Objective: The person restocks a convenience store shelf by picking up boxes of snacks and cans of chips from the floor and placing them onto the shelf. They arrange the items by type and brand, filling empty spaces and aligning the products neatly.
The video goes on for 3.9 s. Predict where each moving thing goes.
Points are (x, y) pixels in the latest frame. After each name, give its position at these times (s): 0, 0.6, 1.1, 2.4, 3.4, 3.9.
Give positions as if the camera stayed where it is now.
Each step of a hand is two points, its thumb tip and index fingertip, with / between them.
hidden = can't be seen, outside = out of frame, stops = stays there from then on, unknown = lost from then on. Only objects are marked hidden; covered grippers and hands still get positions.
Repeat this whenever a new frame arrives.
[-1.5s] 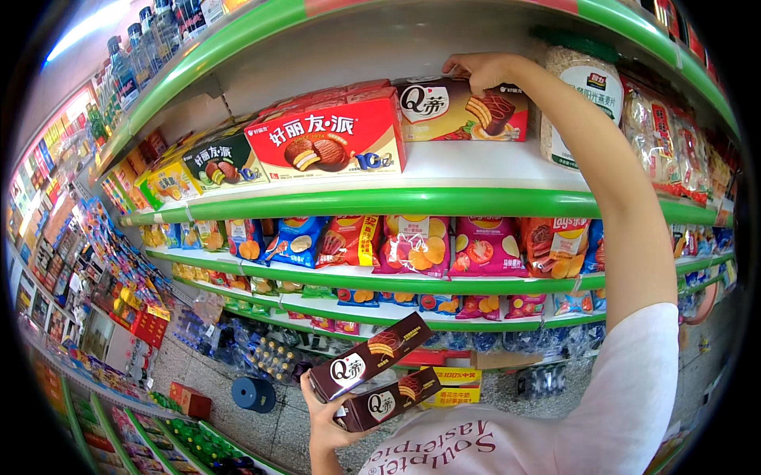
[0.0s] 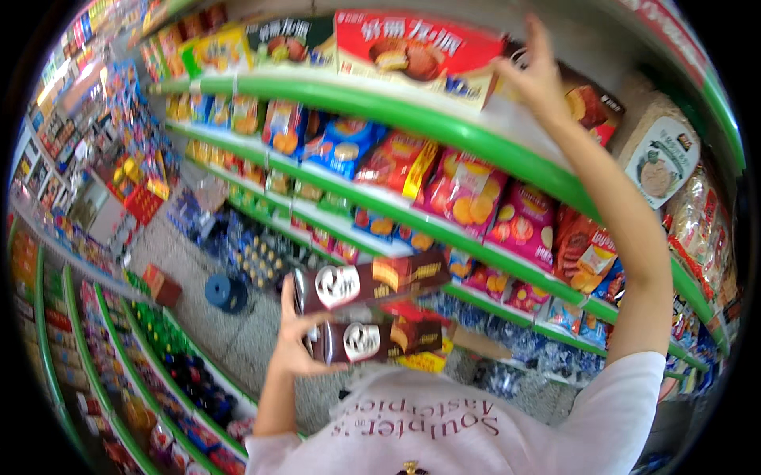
brown and gold Q蒂 cake box: (371, 280) (394, 271) (577, 119) (558, 100) hidden hidden
brown and gold Q蒂 cake box: (378, 340) (400, 343) (376, 316) (400, 307) (586, 107) (560, 109)
left hand: (342, 366)/(331, 321) (345, 367)/(339, 305) (315, 352)/(301, 291) (340, 328)/(333, 276) (536, 84)/(524, 16) (501, 87)/(515, 39)
right hand: (494, 58)/(529, 18) (449, 292)/(431, 235) (625, 154)/(618, 97) (566, 109)/(561, 61) (630, 156)/(640, 103) (605, 159)/(616, 101)

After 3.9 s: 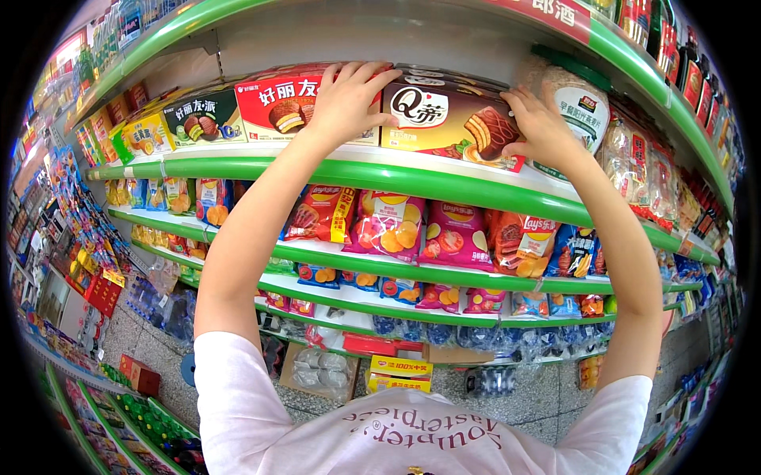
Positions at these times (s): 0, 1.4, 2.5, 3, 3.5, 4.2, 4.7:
left hand: (392, 119)/(396, 70) (316, 362)/(302, 351) (252, 466)/(255, 466) (192, 439)/(196, 442) (154, 408)/(155, 412) (127, 360)/(129, 361) (135, 379)/(135, 381)
right hand: (510, 151)/(507, 94) (460, 364)/(443, 335) (237, 436)/(227, 420) (164, 371)/(158, 359) (155, 336)/(157, 320) (111, 341)/(119, 331) (126, 320)/(134, 310)

